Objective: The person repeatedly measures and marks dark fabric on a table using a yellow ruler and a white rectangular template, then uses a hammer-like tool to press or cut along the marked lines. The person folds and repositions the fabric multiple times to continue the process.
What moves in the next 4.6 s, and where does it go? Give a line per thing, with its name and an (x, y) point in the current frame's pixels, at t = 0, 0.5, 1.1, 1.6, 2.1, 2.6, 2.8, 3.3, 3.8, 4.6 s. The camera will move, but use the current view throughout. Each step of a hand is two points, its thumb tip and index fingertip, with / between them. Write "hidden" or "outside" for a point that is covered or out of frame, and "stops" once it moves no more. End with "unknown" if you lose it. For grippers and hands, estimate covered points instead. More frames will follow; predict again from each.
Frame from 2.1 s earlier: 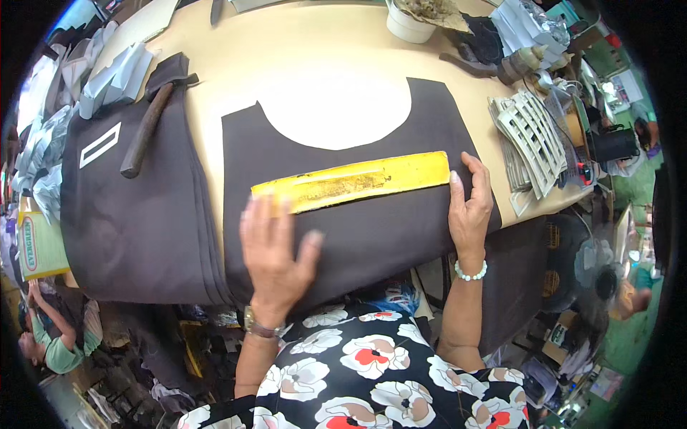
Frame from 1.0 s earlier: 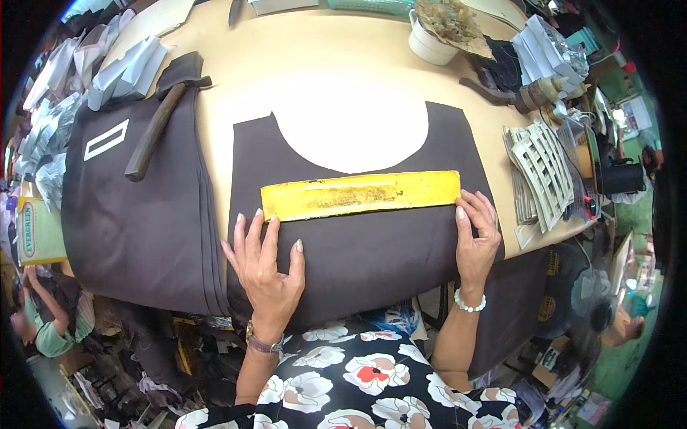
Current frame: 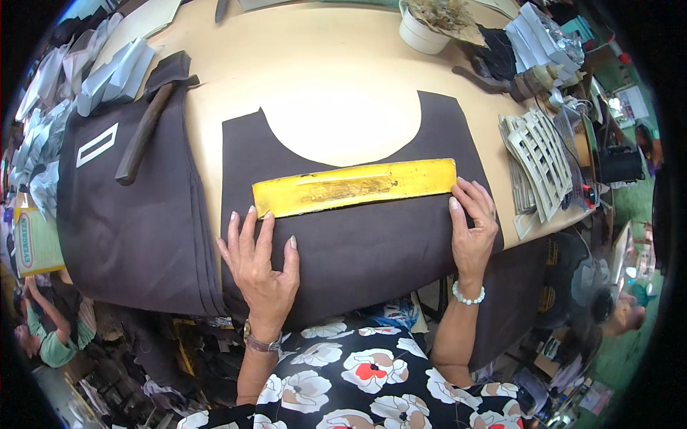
white rectangular frame template: hidden hidden hidden hidden hidden (532, 144) (531, 144) (534, 144) (575, 145) (385, 217)
left hand: (286, 245)/(270, 217) (285, 245)/(268, 217) (285, 244)/(268, 216) (291, 245)/(273, 216) (308, 232)/(299, 203) (312, 221)/(303, 199) (314, 223)/(302, 199) (311, 221)/(299, 197) (317, 213)/(306, 202) (278, 208)/(286, 171)
right hand: (452, 200)/(454, 186) (449, 201)/(452, 188) (449, 202)/(450, 186) (451, 202)/(453, 187) (431, 198)/(443, 180) (525, 152)/(526, 146) (510, 143)/(518, 135) (512, 137)/(514, 136) (571, 113)/(572, 114) (442, 206)/(443, 177)

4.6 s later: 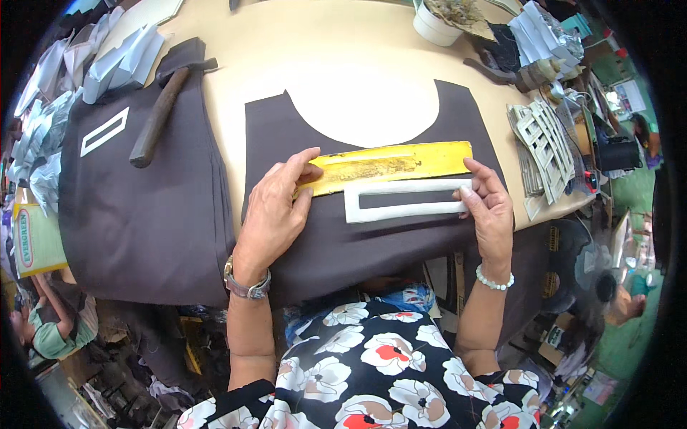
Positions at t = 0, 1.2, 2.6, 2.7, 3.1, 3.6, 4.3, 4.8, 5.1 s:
yellow ruler: (381, 165) (381, 165) (381, 165) (381, 165) (381, 165) (381, 165) (386, 155) (353, 61) (353, 61)
dark fabric panel with curved cutout: (370, 231) (370, 231) (370, 231) (370, 231) (370, 231) (370, 231) (370, 231) (380, 218) (400, 235)
white rectangular frame template: (409, 199) (390, 204) (394, 195) (390, 199) (393, 195) (390, 201) (390, 201) (390, 201) (393, 230)
left hand: (304, 190)/(314, 152) (325, 217)/(324, 152) (319, 239)/(335, 211) (312, 238)/(334, 214) (317, 232)/(340, 212) (311, 243)/(334, 219) (274, 231)/(270, 210) (284, 222)/(268, 193) (288, 256)/(292, 232)
right hand: (463, 188)/(462, 161) (449, 197)/(463, 169) (322, 256)/(342, 196) (334, 251)/(356, 194) (435, 197)/(451, 171) (386, 240)/(397, 208) (397, 175)/(401, 148) (467, 162)/(484, 152) (493, 201)/(493, 202)

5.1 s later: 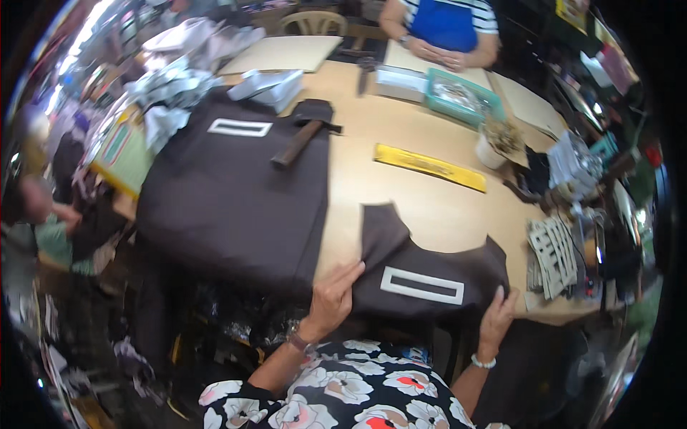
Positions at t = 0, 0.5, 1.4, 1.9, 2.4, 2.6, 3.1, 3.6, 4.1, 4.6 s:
dark fabric panel with curved cutout: (424, 295) (135, 337) (230, 225) (241, 182) (243, 190) (242, 191) (249, 190) stops
white rectangular frame template: (422, 286) (343, 245) (203, 164) (238, 122) (246, 133) (245, 131) (238, 128) stops
wooden-handled hammer: (302, 139) (302, 139) (302, 139) hidden hidden hidden (334, 129) (332, 124) (328, 118) (289, 158)
right hand: (499, 287)/(499, 290) (235, 402)/(176, 362) (288, 201)/(290, 164) (305, 140)/(319, 115) (308, 136)/(320, 124) (308, 135)/(319, 122) (333, 131)/(338, 125) (314, 126)/(328, 115) (314, 119)/(330, 99) (278, 160)/(294, 141)

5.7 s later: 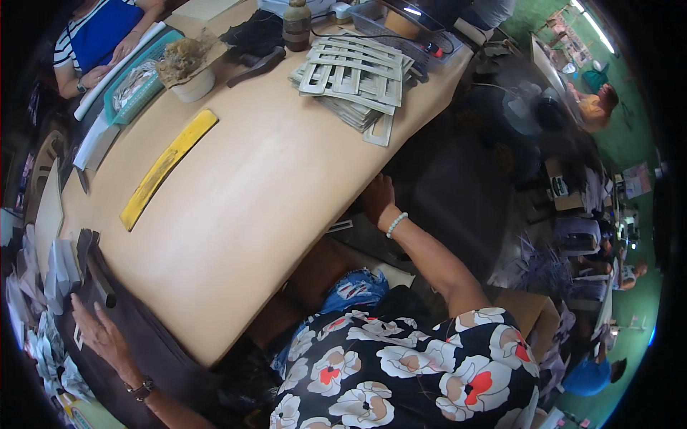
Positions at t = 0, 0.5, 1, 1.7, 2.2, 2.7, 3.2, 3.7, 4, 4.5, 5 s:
dark fabric panel with curved cutout: (456, 198) (456, 198) (457, 195) (458, 191) (461, 184) (462, 178) (474, 173) (472, 173) (472, 172) (469, 170) (463, 172)
left hand: (93, 308)/(72, 296) (124, 279)/(102, 258) (96, 301)/(81, 277) (364, 257)/(363, 242) (383, 165)/(381, 170) (423, 171)/(411, 179) (437, 178)/(429, 171) (441, 180)/(433, 148) (435, 178)/(419, 143) (429, 164)/(423, 149) (383, 186)/(377, 174)
right hand: (362, 194)/(362, 185) (352, 195)/(346, 186) (359, 187)/(358, 175) (416, 177)/(413, 164) (413, 179)/(411, 165) (430, 181)/(433, 171) (436, 170)/(447, 163) (446, 165)/(443, 174) (443, 162)/(437, 169) (441, 159)/(434, 159) (454, 156)/(451, 155)

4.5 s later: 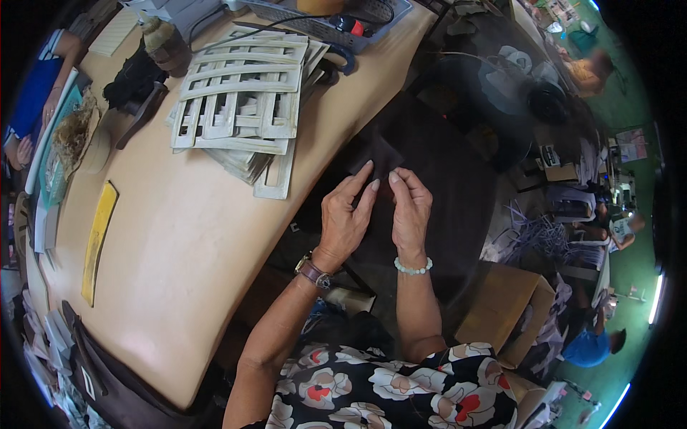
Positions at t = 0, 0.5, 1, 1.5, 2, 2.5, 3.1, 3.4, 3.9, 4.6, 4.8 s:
dark fabric panel with curved cutout: (432, 191) (424, 191) (423, 188) (412, 197) (406, 205) (388, 217) (387, 222) (440, 294) outside (162, 342) (159, 342)
left hand: (376, 185)/(369, 162) (329, 207)/(323, 189) (380, 245)/(368, 209) (347, 208)/(332, 188) (331, 251)/(329, 240) (327, 279)/(321, 266) (330, 283)/(331, 280) (371, 332)/(355, 332) (89, 391)/(69, 378) (138, 357)/(118, 340) (131, 347)/(113, 336)
right hand: (393, 174)/(385, 174) (412, 168)/(408, 168) (421, 164)/(417, 165) (454, 182)/(449, 184) (335, 215)/(330, 206) (391, 136)/(408, 117) (424, 176)/(429, 164) (502, 278)/(508, 263) (327, 194)/(319, 66) (229, 191)/(209, 177) (228, 183)/(207, 166)

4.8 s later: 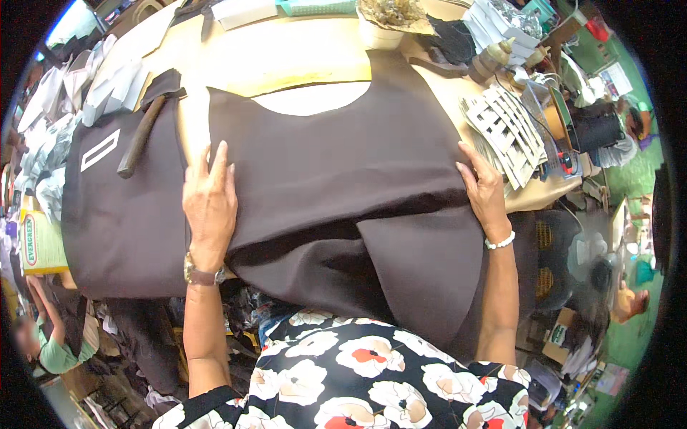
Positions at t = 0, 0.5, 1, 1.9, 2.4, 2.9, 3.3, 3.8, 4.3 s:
yellow ruler: (309, 74) (309, 74) (309, 74) (305, 81) (276, 54) (333, 174) (333, 181) (329, 178) (323, 172)
dark fabric panel with curved cutout: (349, 198) (352, 191) (359, 195) (315, 194) stops
left hand: (227, 171)/(224, 142) (288, 191)/(279, 150) (289, 180)/(283, 139) (313, 251)/(292, 197) (303, 244)/(293, 199) (289, 249)/(262, 209) (288, 252)/(252, 207) (256, 228)/(239, 192) (254, 232)/(246, 203)
right hand: (461, 165)/(462, 145) (416, 247)/(432, 206) (442, 264)/(441, 257) (327, 74)/(331, 59) (332, 41)/(348, 44) (424, 166)/(439, 142) (436, 193)/(451, 169) (437, 177)/(440, 160) (418, 189)/(415, 168)

